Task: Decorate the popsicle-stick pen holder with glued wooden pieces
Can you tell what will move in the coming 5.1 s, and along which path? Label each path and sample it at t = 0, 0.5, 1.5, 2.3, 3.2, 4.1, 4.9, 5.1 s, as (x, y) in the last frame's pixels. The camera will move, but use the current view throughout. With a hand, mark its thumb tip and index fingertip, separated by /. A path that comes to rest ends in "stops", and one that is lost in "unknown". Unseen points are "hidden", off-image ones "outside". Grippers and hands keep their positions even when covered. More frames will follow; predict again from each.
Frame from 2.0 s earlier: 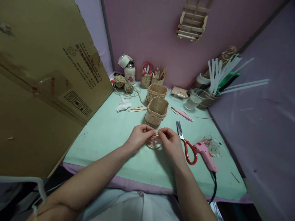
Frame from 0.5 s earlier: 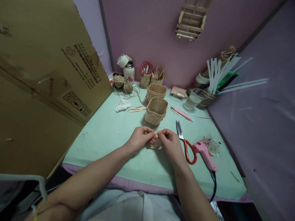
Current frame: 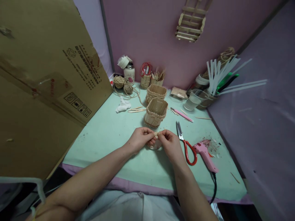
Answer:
pink hot glue gun: (205, 154) (205, 154) (204, 149) (225, 158) (206, 168) (206, 168) (208, 153) (202, 152)
small wooden ornament: (156, 134) (158, 135) (157, 134) (166, 151) (169, 156) (169, 156) (153, 129) (149, 125)
left hand: (157, 134)/(155, 136) (158, 134)/(157, 138) (157, 135)/(156, 136) (162, 150)/(164, 151) (165, 155)/(167, 156) (164, 155)/(168, 157) (152, 129)/(152, 130) (150, 126)/(148, 127)
right hand: (158, 134)/(159, 137) (159, 133)/(159, 137) (203, 150)/(207, 147) (223, 161)/(211, 159) (215, 175)/(200, 176) (213, 174)/(204, 180) (203, 155)/(207, 161) (201, 152)/(208, 148)

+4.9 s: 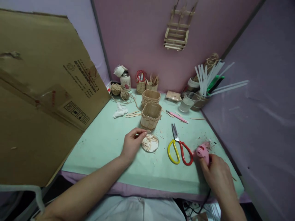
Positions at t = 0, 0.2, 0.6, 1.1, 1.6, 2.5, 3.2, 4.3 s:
pink hot glue gun: (203, 152) (197, 152) (198, 150) (199, 147) stops
small wooden ornament: (148, 132) (145, 129) (143, 126) (145, 120) (150, 114) stops
left hand: (147, 132)/(147, 133) (145, 129)/(143, 130) (143, 127)/(142, 128) (144, 120)/(143, 121) (148, 114)/(148, 114) (149, 114)/(149, 115) (152, 112)/(147, 117) (152, 113)/(147, 117)
right hand: (198, 154)/(203, 160) (196, 152)/(203, 147) (155, 121)/(153, 118) (156, 112)/(158, 115) (161, 109)/(161, 112) stops

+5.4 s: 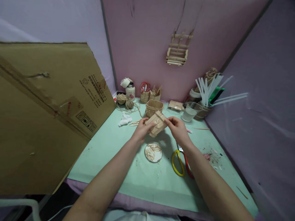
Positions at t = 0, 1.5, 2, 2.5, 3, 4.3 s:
left hand: (156, 122)/(150, 118) (140, 117)/(143, 122) (144, 127)/(144, 134) (152, 135)/(149, 141) (153, 140)/(153, 142) (154, 139)/(154, 138)
right hand: (165, 119)/(165, 122) (158, 129)/(156, 123) (164, 140)/(165, 145) (160, 151)/(157, 152) (156, 155)/(156, 157) (160, 143)/(158, 140)

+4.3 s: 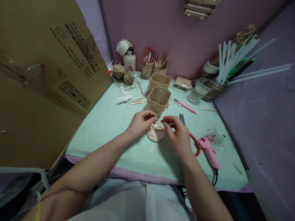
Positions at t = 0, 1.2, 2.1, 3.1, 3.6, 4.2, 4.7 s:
small wooden petal piece: (157, 118) (155, 118) (158, 125) stops
left hand: (158, 118)/(157, 118) (155, 117)/(156, 116) (161, 124)/(160, 122) stops
right hand: (165, 123)/(162, 120) (158, 131)/(158, 134) (164, 128)/(159, 127) (162, 121)/(162, 124) (162, 121)/(162, 124) (162, 122)/(162, 126) (162, 124)/(163, 127)

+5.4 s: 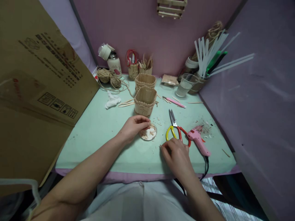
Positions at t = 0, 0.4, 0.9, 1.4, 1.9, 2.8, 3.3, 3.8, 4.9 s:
pink hot glue gun: (198, 140) (196, 136) (196, 137) (178, 138) (175, 137) (176, 137) (175, 138) (191, 138) (195, 140)
small wooden petal piece: (160, 146) (161, 146) (161, 146) (161, 146) (161, 146) (161, 146) (161, 146) (161, 146) (155, 130)
right hand: (164, 144)/(164, 150) (191, 138)/(194, 135) (195, 139)/(199, 137) (181, 145)/(172, 149) (177, 144)/(167, 143) (178, 144)/(167, 146) (178, 145)/(169, 149) (188, 143)/(187, 141) (158, 130)/(156, 131)

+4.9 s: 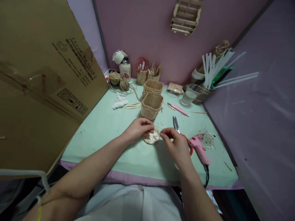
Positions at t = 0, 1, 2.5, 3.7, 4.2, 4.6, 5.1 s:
small wooden petal piece: (159, 134) (154, 126) (155, 127) stops
left hand: (156, 127)/(154, 127) (153, 126)/(153, 126) (155, 127)/(154, 128) (154, 127)/(154, 128) (151, 124)/(152, 123) (149, 119)/(147, 121) (152, 122)/(153, 122)
right hand: (162, 134)/(160, 135) (155, 125)/(154, 125) (156, 124)/(156, 126) stops

